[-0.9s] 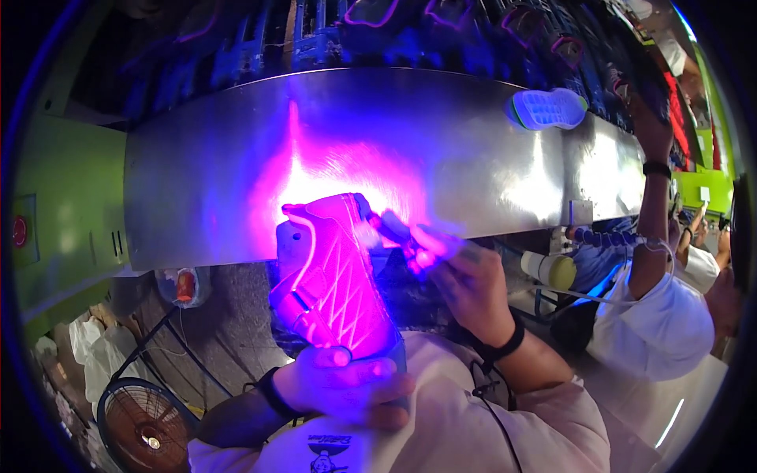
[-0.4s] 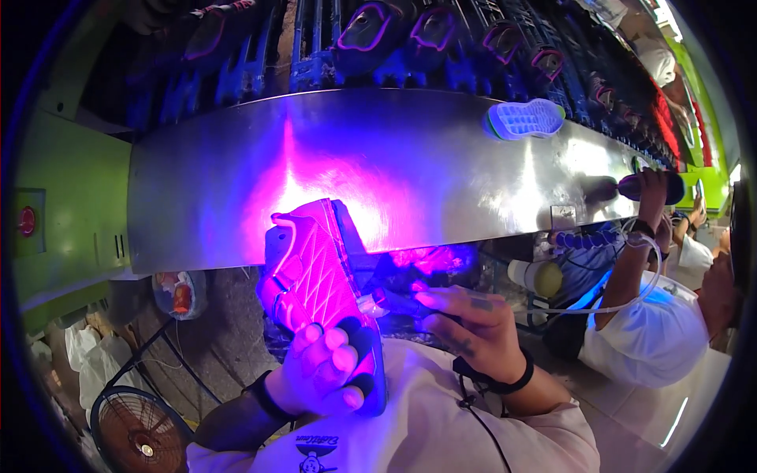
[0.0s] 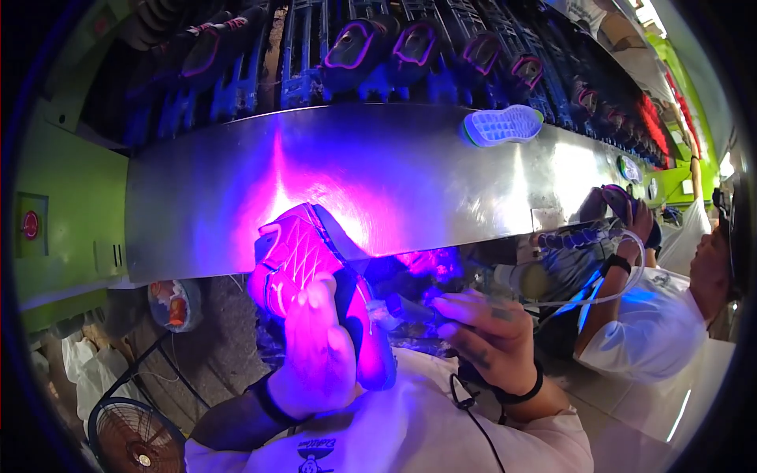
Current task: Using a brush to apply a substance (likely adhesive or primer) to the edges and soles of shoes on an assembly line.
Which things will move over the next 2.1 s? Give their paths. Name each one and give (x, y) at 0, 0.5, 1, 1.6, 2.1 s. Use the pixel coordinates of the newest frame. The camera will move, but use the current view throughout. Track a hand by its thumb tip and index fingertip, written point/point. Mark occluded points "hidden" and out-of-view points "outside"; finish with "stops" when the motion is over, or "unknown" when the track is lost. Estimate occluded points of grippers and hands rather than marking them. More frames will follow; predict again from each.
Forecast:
sneaker upper on a shoe last: (317, 284) (351, 239) (309, 178) (318, 294) (293, 282)
glue brush with feed tube: (408, 311) (447, 273) (388, 223) (361, 216) (367, 262)
left hand: (358, 347)/(334, 305) (386, 255)/(326, 162) (338, 244)/(264, 85) (321, 376)/(284, 256) (301, 372)/(265, 241)
right hand: (443, 337)/(434, 305) (475, 295)/(482, 255) (396, 253)/(399, 216) (409, 253)/(397, 210) (395, 294)/(387, 254)

